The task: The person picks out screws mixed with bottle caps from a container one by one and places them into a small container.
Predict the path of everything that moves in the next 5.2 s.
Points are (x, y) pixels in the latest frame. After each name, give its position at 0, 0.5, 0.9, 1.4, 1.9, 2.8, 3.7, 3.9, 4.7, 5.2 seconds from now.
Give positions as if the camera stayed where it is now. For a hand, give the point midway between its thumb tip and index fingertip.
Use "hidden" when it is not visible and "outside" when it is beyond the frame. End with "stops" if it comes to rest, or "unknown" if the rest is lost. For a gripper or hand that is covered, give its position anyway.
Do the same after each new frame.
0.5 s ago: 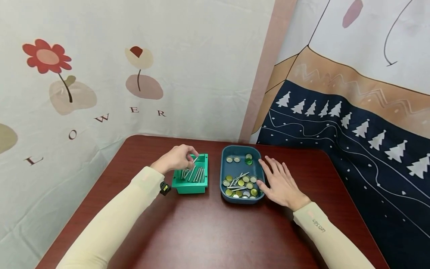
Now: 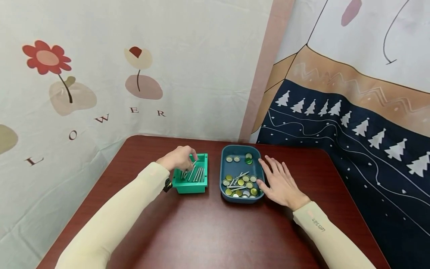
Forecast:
left hand: (189, 165) (188, 163) (193, 158) (201, 154) (208, 154) (225, 164) (236, 170) (239, 171) (245, 173) (242, 172)

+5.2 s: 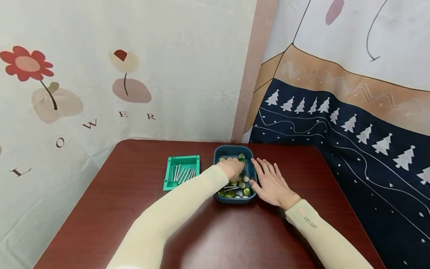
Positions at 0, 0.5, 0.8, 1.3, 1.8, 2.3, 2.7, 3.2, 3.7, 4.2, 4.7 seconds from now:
long silver screw: hidden hidden hidden hidden (233, 169) (228, 165) (218, 159) (207, 155) (200, 156) (192, 158) (187, 161)
left hand: (235, 173) (236, 170) (236, 170) (232, 171) (229, 169) (225, 167) (216, 161) (203, 158) (196, 159) (188, 161) (184, 165)

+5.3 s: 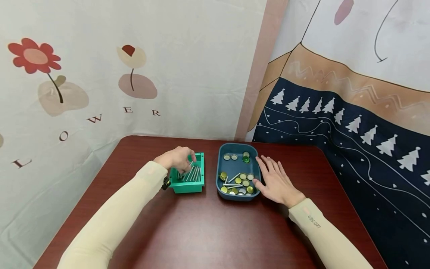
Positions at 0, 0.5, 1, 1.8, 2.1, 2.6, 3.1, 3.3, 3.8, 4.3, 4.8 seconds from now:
left hand: (187, 166) (187, 166) (191, 160) (204, 153) (211, 156) (220, 163) (228, 168) (232, 170) (236, 174) (233, 183) (232, 183)

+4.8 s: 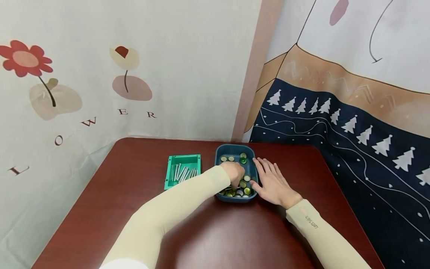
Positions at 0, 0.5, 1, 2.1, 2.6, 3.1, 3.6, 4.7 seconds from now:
long silver screw: hidden hidden hidden (232, 172) (229, 170) (225, 169) (224, 167) (212, 162)
left hand: (229, 185) (229, 179) (225, 179) (228, 175) (225, 173) (222, 171) (220, 170) (208, 164)

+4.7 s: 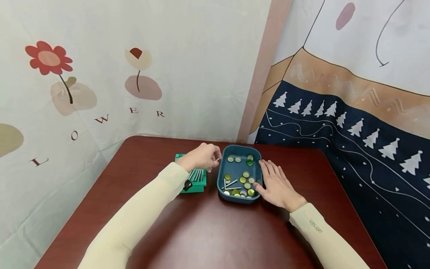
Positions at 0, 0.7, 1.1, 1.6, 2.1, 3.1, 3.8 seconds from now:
long silver screw: (218, 161) (202, 158) (196, 160) (193, 166) hidden hidden hidden
left hand: (214, 162) (199, 160) (193, 164) (190, 167) (195, 162) (213, 162) (225, 170)

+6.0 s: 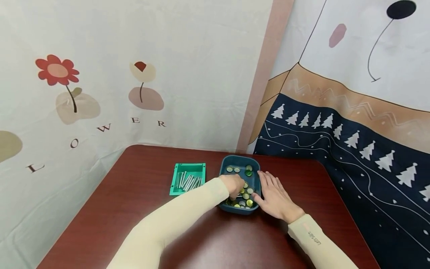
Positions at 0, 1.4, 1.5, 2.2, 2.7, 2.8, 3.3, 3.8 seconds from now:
long silver screw: hidden (233, 183) (230, 180) (199, 167) hidden hidden hidden hidden
left hand: (229, 196) (229, 184) (228, 181) (195, 167) (190, 175) (189, 175) (191, 174) (195, 169)

